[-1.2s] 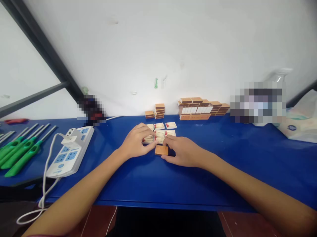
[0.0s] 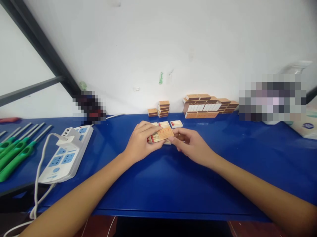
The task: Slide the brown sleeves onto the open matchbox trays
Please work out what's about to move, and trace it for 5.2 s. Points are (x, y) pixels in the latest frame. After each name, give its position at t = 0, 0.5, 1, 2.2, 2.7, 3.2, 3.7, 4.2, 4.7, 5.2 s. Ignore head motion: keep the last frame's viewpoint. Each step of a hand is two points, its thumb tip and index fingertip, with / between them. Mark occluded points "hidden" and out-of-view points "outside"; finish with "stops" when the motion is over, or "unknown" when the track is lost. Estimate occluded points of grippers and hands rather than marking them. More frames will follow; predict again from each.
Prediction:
brown matchbox sleeve: (165, 134) (180, 120) (197, 108) (236, 99) stops
white tray of matches: (156, 138) (160, 134) (160, 151) (152, 147) stops
brown matchbox sleeve: (164, 105) (164, 105) (164, 105) (164, 105) (164, 105) (164, 105) (174, 111) (185, 117) (196, 123) (197, 126)
brown matchbox sleeve: (164, 102) (164, 102) (164, 102) (164, 102) (164, 102) (164, 102) (161, 104) (161, 104) (196, 120) (193, 121)
brown matchbox sleeve: (164, 108) (164, 108) (164, 108) (164, 108) (164, 108) (164, 108) (174, 114) (185, 120) (197, 126) (197, 130)
left hand: (164, 139)/(165, 129) (165, 139)/(163, 128) (164, 157)/(162, 148) (158, 152)/(152, 141) (152, 154)/(140, 146) (155, 155)/(142, 147) (160, 148)/(144, 146) (159, 143)/(144, 145) (161, 141)/(147, 145) (161, 141)/(149, 146)
right hand: (168, 137)/(170, 140) (184, 118)/(190, 126) (200, 108)/(203, 114) (246, 98)/(245, 103) (232, 96)/(234, 92) (181, 112)/(180, 111) (158, 106)/(168, 98) (158, 108)/(168, 96) (189, 128)/(196, 119) (191, 133)/(190, 121)

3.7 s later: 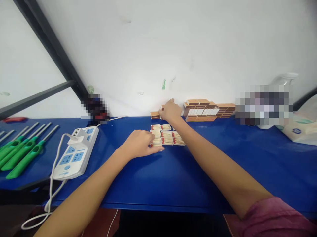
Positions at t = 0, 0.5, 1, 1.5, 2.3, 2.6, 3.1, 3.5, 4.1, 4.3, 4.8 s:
brown matchbox sleeve: (177, 115) (186, 120) (196, 126) (197, 129) (199, 131) (182, 136) (177, 151) (175, 145) (171, 137) (173, 139) (203, 125)
white tray of matches: hidden hidden hidden hidden hidden hidden hidden hidden (164, 140) (166, 142) (143, 129)
brown matchbox sleeve: (163, 108) (164, 108) (196, 123) (193, 124) (191, 128) stops
brown matchbox sleeve: (177, 118) (187, 123) (197, 129) (197, 133) (198, 135) (182, 141) (176, 157) stops
left hand: (163, 149)/(148, 147) (163, 145)/(148, 146) (164, 143)/(152, 146) (165, 143)/(153, 147) (166, 143)/(163, 141) (171, 148)/(169, 133) (174, 162)/(172, 153) (176, 154)/(173, 142) (172, 145)/(167, 133) (172, 149)/(168, 133) (146, 131)/(141, 128)
right hand: (161, 110)/(170, 102) (161, 112)/(170, 101) (190, 131)/(196, 123) (192, 136)/(191, 125) (197, 139)/(201, 134) (180, 146)/(184, 139) (178, 163)/(178, 153) (175, 153)/(175, 145) (175, 134)/(176, 140) (174, 136)/(179, 141) (201, 121)/(206, 122)

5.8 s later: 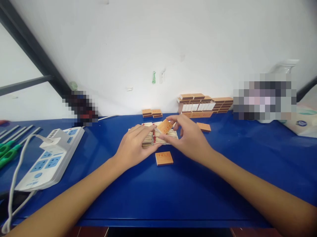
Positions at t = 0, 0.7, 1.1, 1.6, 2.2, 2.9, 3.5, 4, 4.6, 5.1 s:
brown matchbox sleeve: (165, 126) (165, 139) (160, 140) (158, 137) (188, 110) (203, 120) stops
white tray of matches: hidden hidden hidden (148, 141) (132, 138) (129, 141) stops
brown matchbox sleeve: (164, 158) (164, 158) (164, 158) (164, 158) (164, 158) (164, 158) (156, 137) (161, 143) (205, 106) (203, 124)
white tray of matches: hidden hidden hidden hidden hidden hidden hidden (151, 148) (163, 152) (161, 148)
left hand: (160, 142)/(158, 127) (164, 153)/(162, 128) (161, 147)/(160, 135) (161, 144)/(157, 132) (135, 144)/(133, 136) (166, 169)/(163, 149) (159, 143)/(152, 136) (165, 151)/(160, 138) (167, 159)/(164, 147) (162, 152)/(163, 142)
right hand: (161, 135)/(167, 122) (161, 134)/(160, 133) (164, 131)/(163, 128) (162, 133)/(166, 140) (189, 108)/(197, 114) (204, 117)/(219, 120) (170, 121)/(175, 130) (163, 136)/(170, 144) (208, 103)/(214, 110) (204, 125)/(220, 130)

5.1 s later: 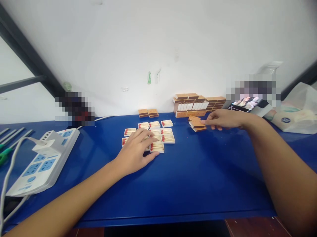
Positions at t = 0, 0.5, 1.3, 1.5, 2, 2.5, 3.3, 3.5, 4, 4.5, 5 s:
brown matchbox sleeve: (200, 128) (200, 128) (200, 128) (200, 128) (200, 128) (200, 128) (227, 94) (216, 92) (214, 95) (210, 116) (211, 115)
brown matchbox sleeve: (195, 118) (195, 118) (195, 118) (195, 118) (188, 124) (200, 118) (227, 89) (216, 88) (216, 92) stops
brown matchbox sleeve: (197, 123) (195, 125) (195, 125) (195, 125) (188, 129) (200, 122) (227, 93) (216, 92) (216, 96) stops
right hand: (198, 124)/(213, 129) (198, 114)/(204, 115) unknown

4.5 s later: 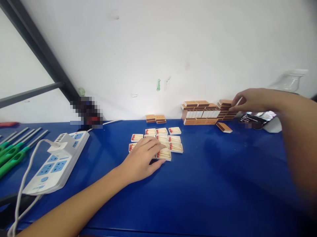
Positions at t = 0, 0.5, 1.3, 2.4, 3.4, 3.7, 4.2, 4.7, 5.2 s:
brown matchbox sleeve: (224, 128) (224, 125) (209, 124) (209, 124) (209, 123) (208, 123) stops
brown matchbox sleeve: (160, 117) (160, 117) (160, 117) (160, 117) (160, 117) (160, 117) (161, 119) (187, 160) (181, 147)
closed brown matchbox: (161, 121) (161, 121) (161, 121) (161, 121) (161, 121) (161, 121) (161, 123) (187, 165) (183, 156)
left hand: (165, 160)/(168, 148) (165, 161)/(169, 149) (166, 163)/(170, 152) (165, 162)/(168, 152) (160, 151)/(162, 144) (150, 138)/(151, 134) (155, 150)/(151, 131) (174, 173)/(173, 155) (168, 161)/(168, 146)

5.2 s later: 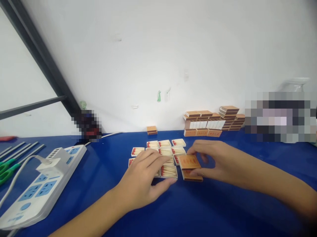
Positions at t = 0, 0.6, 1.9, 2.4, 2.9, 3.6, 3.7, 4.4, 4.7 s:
brown matchbox sleeve: (189, 162) (162, 150) (181, 148) (197, 138) (194, 144) (195, 143) (197, 141) (241, 108) (259, 102)
white tray of matches: hidden (150, 158) (155, 158) (155, 153) (139, 153) (139, 158) stops
left hand: (175, 180)/(174, 161) (164, 160)/(159, 148) (166, 163)/(161, 148) (157, 158)/(156, 148) (142, 144)/(143, 138) (145, 145)/(145, 148) (145, 144)/(145, 146) (144, 145)/(143, 144) (142, 143)/(141, 144)
right hand: (191, 173)/(192, 164) (178, 151)/(178, 150) (186, 141)/(195, 155) (202, 137)/(208, 143) (199, 140)/(205, 145) (199, 140)/(203, 145) (203, 138)/(207, 143) (245, 109)/(246, 113) (269, 104)/(264, 107)

